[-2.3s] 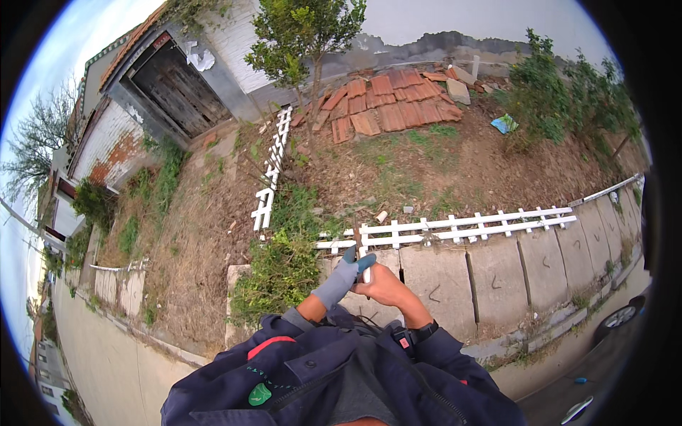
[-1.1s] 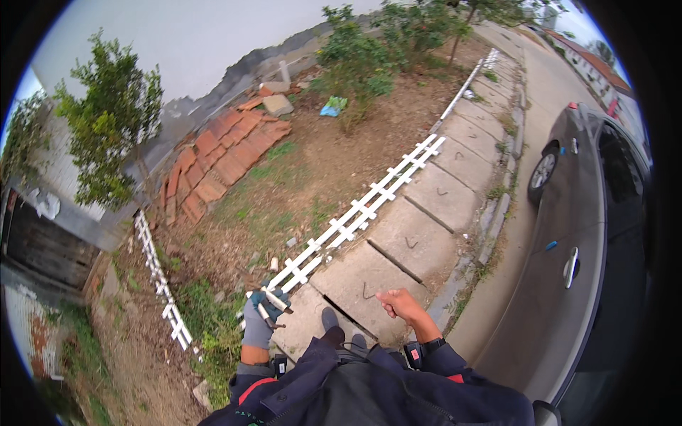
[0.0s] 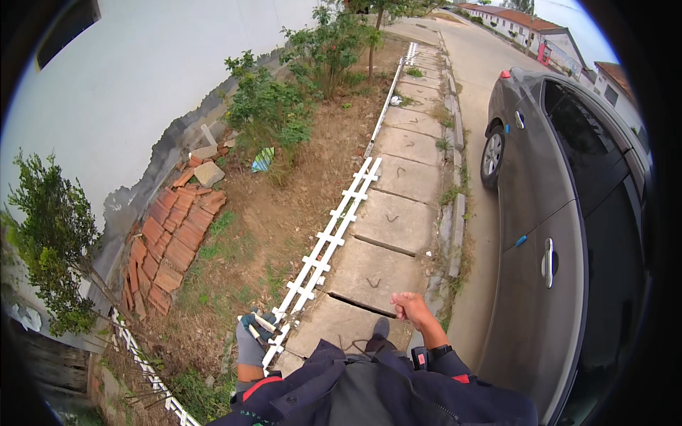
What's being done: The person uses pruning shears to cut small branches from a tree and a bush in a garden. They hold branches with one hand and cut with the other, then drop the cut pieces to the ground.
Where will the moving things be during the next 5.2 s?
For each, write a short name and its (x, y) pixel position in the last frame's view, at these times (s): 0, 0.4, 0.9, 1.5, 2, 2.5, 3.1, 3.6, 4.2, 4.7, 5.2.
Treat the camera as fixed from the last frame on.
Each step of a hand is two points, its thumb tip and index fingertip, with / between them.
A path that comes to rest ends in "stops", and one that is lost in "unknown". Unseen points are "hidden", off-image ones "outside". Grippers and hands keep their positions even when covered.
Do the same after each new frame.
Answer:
white-handled pruning shears: (259, 328) (309, 284) (351, 236) (379, 167) (381, 136) (389, 126) (379, 132) (353, 147) (341, 159) (323, 164) (319, 165)
left hand: (250, 315)/(256, 308) (302, 268)/(302, 263) (346, 219)/(348, 220) (384, 156)/(379, 163) (384, 133)/(378, 141) (401, 134)/(398, 136) (388, 143)/(386, 145) (364, 153)/(365, 155) (354, 168)/(348, 172) (324, 166)/(328, 170) (300, 187)/(298, 188)
right hand: (396, 296)/(394, 304) (444, 258)/(446, 264) (464, 238)/(463, 243) (417, 158)/(413, 161) (390, 139)/(390, 144) (395, 125)/(390, 130) (384, 129)/(385, 134) (356, 142)/(356, 153) (341, 151)/(340, 158) (325, 160)/(323, 168) (317, 162)/(318, 169)

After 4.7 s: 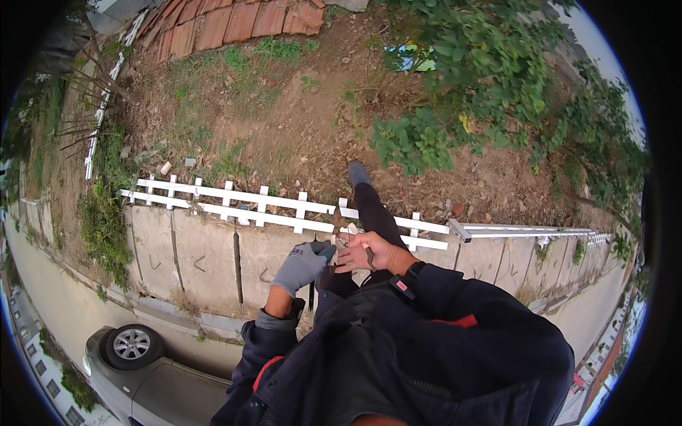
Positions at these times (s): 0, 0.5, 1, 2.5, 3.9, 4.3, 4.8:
white-handled pruning shears: (345, 239) (384, 193) (381, 152) (382, 144) (378, 151) (371, 137) (361, 121)
thin forked green branch with sparse leaves: hidden (357, 103) (358, 102) (355, 97) (321, 103) (311, 102) (305, 99)
pale dry stick: hidden hidden hidden hidden (372, 99) (372, 99) (345, 107)
left hand: (330, 251)/(330, 253) (336, 166)/(336, 160) (342, 136)/(349, 132) (338, 126)/(346, 124) (300, 131)/(305, 133) (295, 125)/(301, 130) (290, 121)/(297, 125)
right hand: (351, 243)/(338, 239) (388, 188)/(377, 192) (391, 144)/(382, 147) (380, 147)/(382, 133) (376, 150)/(375, 149) (370, 136)/(368, 136) (361, 124)/(363, 118)

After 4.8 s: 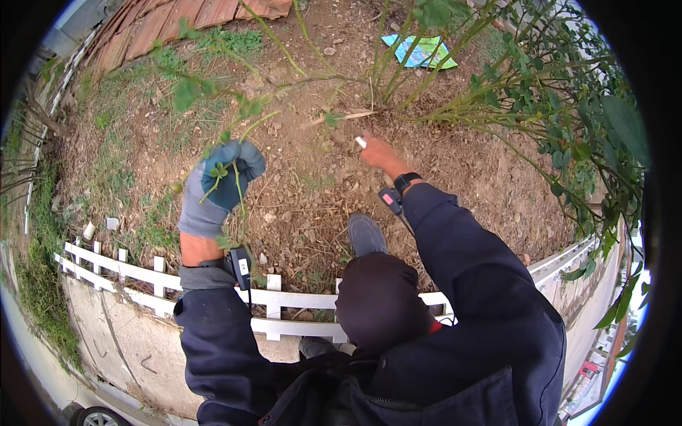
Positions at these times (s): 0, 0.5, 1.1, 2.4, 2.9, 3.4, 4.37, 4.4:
white-handled pruning shears: (363, 144) (375, 152) (379, 125) (376, 124) (376, 128) (369, 122) (379, 129) (380, 128)
thin forked green branch with sparse leaves: (261, 91) (262, 91) (261, 73) (268, 64) (259, 56) (260, 53) (250, 64) (249, 64)
pale dry stick: (341, 117) (328, 135) stops
left hand: (225, 145)/(244, 155) (218, 143)/(229, 153) (218, 115)/(233, 126) (221, 113)/(243, 122) (212, 107)/(226, 116) (213, 107)/(228, 116) (200, 114)/(217, 120) (200, 115)/(217, 120)
right hand: (364, 149)/(365, 139) (371, 147)/(368, 148) (378, 124)/(371, 124) (374, 118)/(369, 117) (375, 121)/(370, 123) (365, 123)/(363, 120) (376, 131)/(372, 129) (376, 130)/(372, 129)

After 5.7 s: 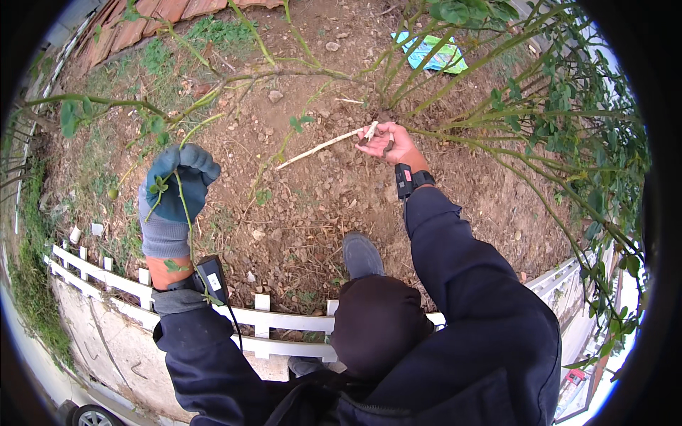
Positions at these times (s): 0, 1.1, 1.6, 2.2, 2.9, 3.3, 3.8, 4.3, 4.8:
white-handled pruning shears: (377, 131) (382, 134) (378, 130) (379, 132) (362, 173) (374, 202) (386, 150) (384, 138) (385, 137)
thin forked green branch with sparse leaves: (221, 85) (223, 76) (224, 77) (226, 77) (224, 103) (274, 107) (250, 66) (222, 57) (228, 27)
left hand: (162, 153)/(182, 161) (166, 143)/(176, 162) (171, 151)/(182, 168) (171, 152)/(189, 163) (165, 164)/(175, 173) (175, 200)/(181, 208) (189, 212)/(194, 217) (148, 110)/(153, 125) (148, 75)/(163, 65)
right hand: (379, 129)/(370, 130) (379, 136)/(370, 135) (379, 115)/(374, 122) (381, 121)/(371, 127) (364, 163)/(359, 168) (376, 202)/(366, 198) (383, 152)/(377, 151) (382, 136)/(376, 135) (383, 136)/(377, 135)

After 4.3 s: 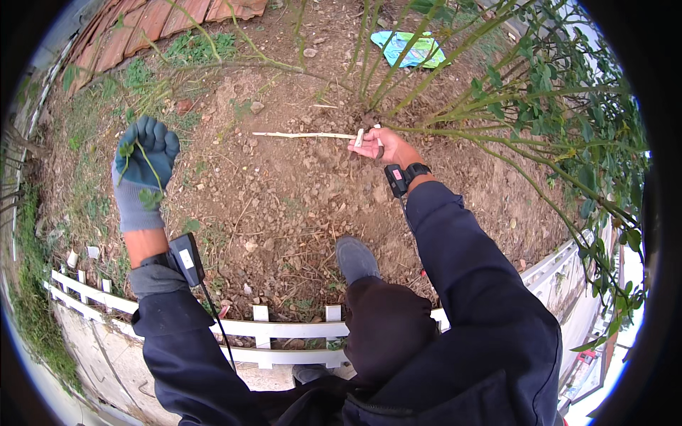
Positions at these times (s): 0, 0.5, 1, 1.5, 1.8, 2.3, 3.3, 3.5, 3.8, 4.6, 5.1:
white-handled pruning shears: (368, 136) (368, 135) (369, 137) (367, 138) (371, 140) (361, 206) (308, 242) (308, 290) (322, 402) outside hidden
thin forked green branch with sparse leaves: (197, 69) (200, 41) (197, 51) (197, 62) (196, 72) (174, 156) hidden hidden hidden hidden hidden
left hand: (130, 127)/(136, 142) (128, 93)/(141, 82) (134, 104)/(141, 111) (136, 125)/(148, 127) (140, 134)/(148, 140) (95, 211)/(101, 199) unknown
right hand: (365, 135)/(359, 135) (366, 135)/(360, 134) (369, 133)/(363, 134) (367, 131)/(361, 131) (365, 125)/(361, 126) (359, 200)/(357, 202) (303, 234)/(305, 242) (302, 281)/(304, 290) (309, 396)/(308, 399) (103, 415)/outside unknown

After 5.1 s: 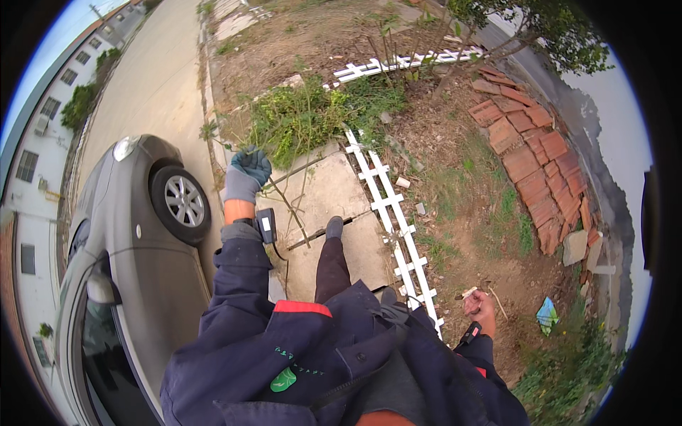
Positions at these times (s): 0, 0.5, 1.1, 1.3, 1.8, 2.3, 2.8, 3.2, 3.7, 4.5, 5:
white-handled pruning shears: (472, 295) (423, 308) (399, 313) (406, 324) (413, 373) (454, 379) (445, 419) outside outside outside outside
thin forked green branch with sparse leaves: (275, 170) (282, 96) hidden hidden hidden hidden hidden hidden hidden hidden hidden
left hand: (243, 152)/(248, 148) (230, 50)/(244, 51) (304, 115)/(318, 123) (355, 129)/(367, 140) (457, 241)/(459, 255) (446, 373)/(443, 372) (440, 410)/(438, 411) outside outside outside outside
right hand: (477, 292)/(474, 294) (433, 305)/(427, 302) (405, 315)/(402, 314) (400, 327)/(402, 322) (410, 371)/(409, 368) (453, 378)/(456, 371) (441, 413)/(445, 408) outside outside outside outside

